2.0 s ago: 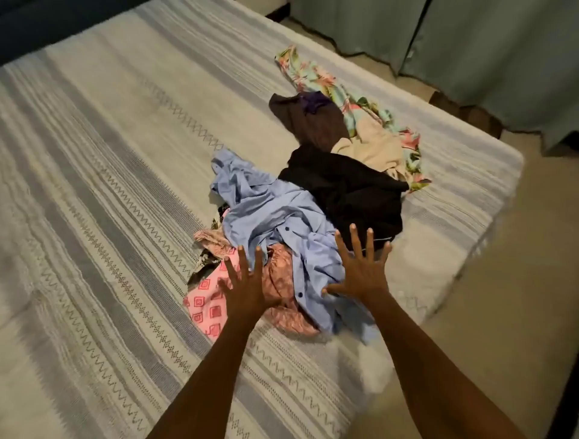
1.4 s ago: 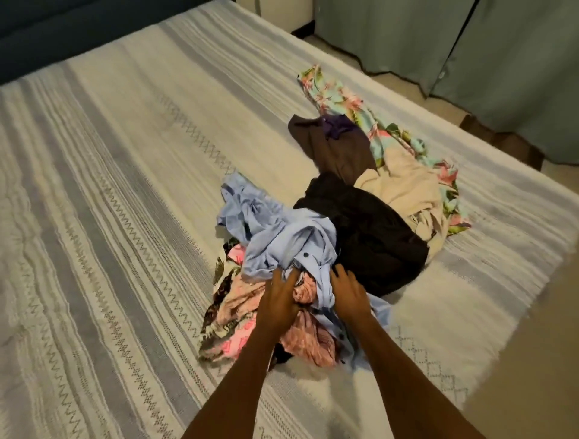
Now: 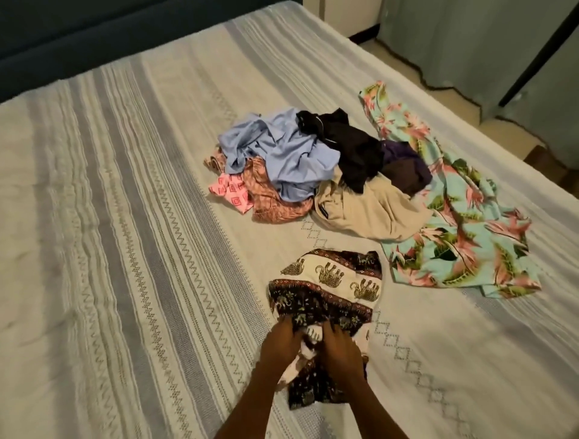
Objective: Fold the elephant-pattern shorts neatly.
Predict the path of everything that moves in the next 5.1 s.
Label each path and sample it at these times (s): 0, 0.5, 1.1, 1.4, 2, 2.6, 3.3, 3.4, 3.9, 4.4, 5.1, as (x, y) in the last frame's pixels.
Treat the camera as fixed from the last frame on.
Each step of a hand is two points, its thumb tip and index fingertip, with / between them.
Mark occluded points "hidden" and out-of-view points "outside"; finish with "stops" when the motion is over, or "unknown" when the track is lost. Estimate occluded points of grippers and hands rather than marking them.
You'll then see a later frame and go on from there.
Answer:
elephant-pattern shorts: (324, 312) (356, 254) (345, 255) (347, 273) (289, 366) (267, 401) outside outside outside outside hidden
left hand: (299, 326)/(292, 315) (350, 258)/(333, 239) (349, 308)/(347, 289) (345, 296)/(339, 279) (278, 416)/(288, 402) (232, 378)/(241, 360) (227, 418)/(231, 438) outside outside (168, 424)/(174, 398) unknown
right hand: (315, 350)/(323, 327) (388, 264)/(402, 247) (368, 322)/(382, 304) (371, 326)/(385, 310) (293, 417)/(325, 404) outside outside outside outside outside unknown

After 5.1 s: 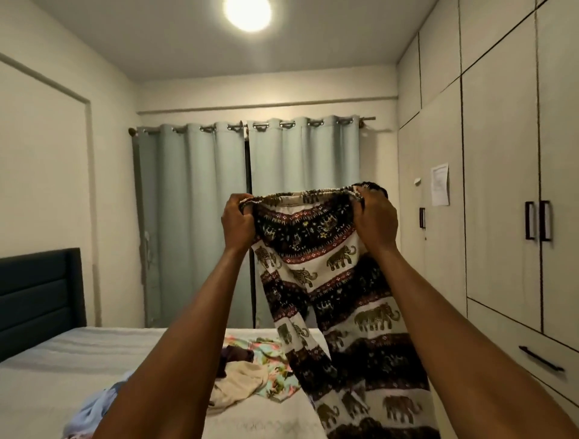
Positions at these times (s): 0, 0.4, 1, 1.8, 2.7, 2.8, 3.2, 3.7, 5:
elephant-pattern shorts: (339, 308) (334, 325) (319, 359) (316, 347) (314, 422) (314, 436) outside outside (331, 408)
left hand: (248, 205)/(251, 199) (265, 222)/(257, 226) (263, 264)/(262, 260) (250, 248)/(246, 243) (280, 329)/(284, 336) (291, 341)/(296, 345) (292, 379)/(286, 361) (289, 374)/(286, 374) (303, 321)/(298, 331)
right hand: (354, 196)/(358, 189) (363, 208)/(348, 202) (357, 242)/(356, 251) (351, 228)/(351, 218) (313, 329)/(305, 323) (293, 348)/(292, 337) (309, 354)/(305, 351) (323, 350)/(321, 346) (333, 317)/(335, 324)

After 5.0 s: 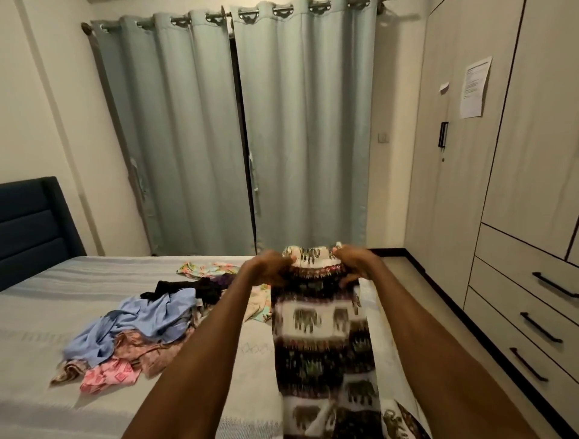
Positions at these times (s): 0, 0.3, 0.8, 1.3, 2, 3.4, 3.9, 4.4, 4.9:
elephant-pattern shorts: (326, 348) (337, 275) (330, 207) (319, 388) (324, 298) (336, 232) (332, 229) (327, 162) (317, 363)
left hand: (295, 256)/(290, 267) (302, 186)/(302, 185) (300, 159)/(301, 163) outside (296, 248)/(294, 252) (306, 117)/(309, 133) (303, 144)/(305, 150) (305, 120)/(306, 128) (295, 404)/(289, 390)
right hand: (333, 250)/(334, 257) (341, 172)/(334, 176) (345, 136)/(339, 145) outside/(345, 428) (354, 231)/(350, 229) (366, 105)/(368, 119) (346, 138)/(340, 144) (347, 110)/(345, 118) (358, 399)/(356, 382)

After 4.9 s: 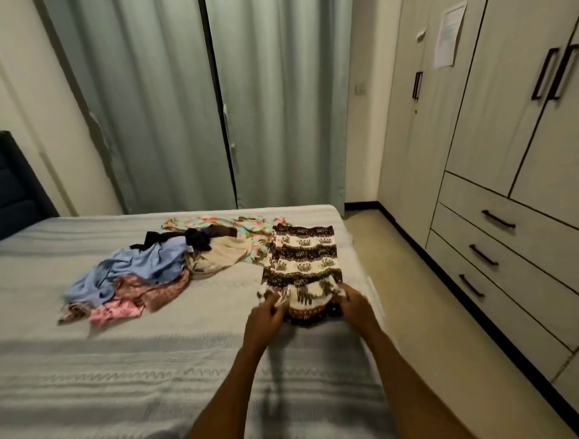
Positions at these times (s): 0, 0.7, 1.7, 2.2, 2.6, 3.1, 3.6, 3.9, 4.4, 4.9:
elephant-pattern shorts: (303, 274) (312, 354) (310, 350) (311, 348) (310, 348) (309, 313) (308, 303) (315, 326) (316, 350) (320, 352)
left hand: (287, 302)/(281, 296) outside (284, 285)/(282, 286) (287, 257)/(281, 258) (288, 263)/(283, 258) (285, 347)/(276, 320) (272, 338)/(264, 337) (264, 369)/(261, 370) (265, 323)/(265, 325) (275, 286)/(275, 288)
right hand: (336, 296)/(335, 287) outside (322, 281)/(322, 285) (320, 254)/(322, 253) (314, 263)/(322, 253) (314, 348)/(324, 325) (361, 343)/(353, 335) (365, 361)/(364, 366) (365, 327)/(358, 323) (358, 292)/(351, 287)

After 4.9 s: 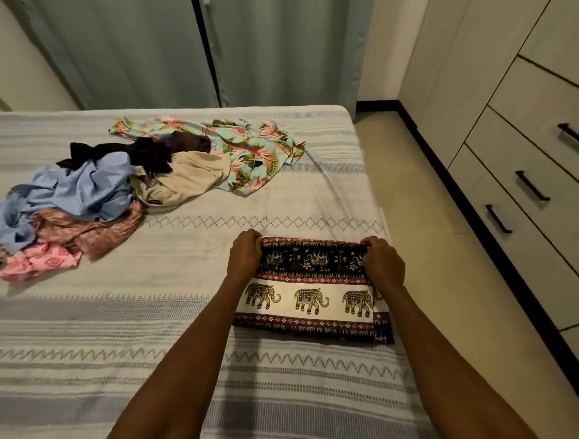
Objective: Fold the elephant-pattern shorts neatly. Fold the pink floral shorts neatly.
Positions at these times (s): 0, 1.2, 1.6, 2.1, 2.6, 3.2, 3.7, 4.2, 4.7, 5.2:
elephant-pattern shorts: (313, 290) (293, 269) (156, 298) outside outside outside stops
pink floral shorts: (89, 232) (89, 232) (89, 232) (89, 232) (89, 232) (89, 232) (93, 229) (109, 239) (162, 305) (253, 335)
left hand: (257, 238)/(257, 239) (232, 320)/(227, 315) outside outside outside outside (112, 260)/(96, 247) (128, 268)/(131, 259) (214, 360)/(221, 343) (254, 373)/(247, 338)
right hand: (373, 252)/(365, 242) (336, 325)/(323, 311) (122, 336)/(123, 322) outside outside (39, 333)/(47, 311) (164, 257)/(176, 236) (165, 261)/(179, 242) (194, 329)/(204, 325) (302, 356)/(304, 353)

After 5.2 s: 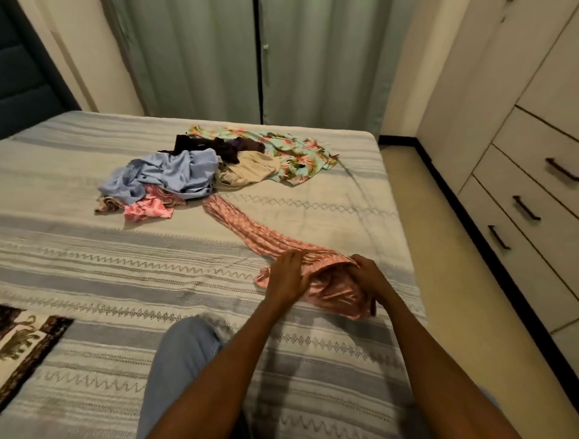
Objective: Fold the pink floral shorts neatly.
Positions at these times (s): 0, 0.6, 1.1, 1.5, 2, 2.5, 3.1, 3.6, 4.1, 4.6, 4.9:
pink floral shorts: (303, 262) (372, 234) (362, 160) (369, 118) (354, 165) (360, 191) (354, 176) (351, 146) (348, 173) (345, 99) (344, 152)
left hand: (309, 274)/(305, 254) (370, 212)/(360, 190) (339, 53)/(323, 72) outside (356, 46)/(355, 57) (359, 95)/(354, 80) (359, 23)/outside outside/(329, 9) (322, 62)/(320, 82) (329, 55)/(331, 60) (321, 148)/(319, 157)
right hand: (341, 265)/(342, 267) (408, 178)/(415, 179) (463, 66)/(460, 70) outside (418, 59)/(410, 48) (399, 79)/(383, 76) (426, 32)/(424, 21) outside (385, 53)/(377, 63) (386, 53)/(375, 56) (370, 152)/(364, 150)

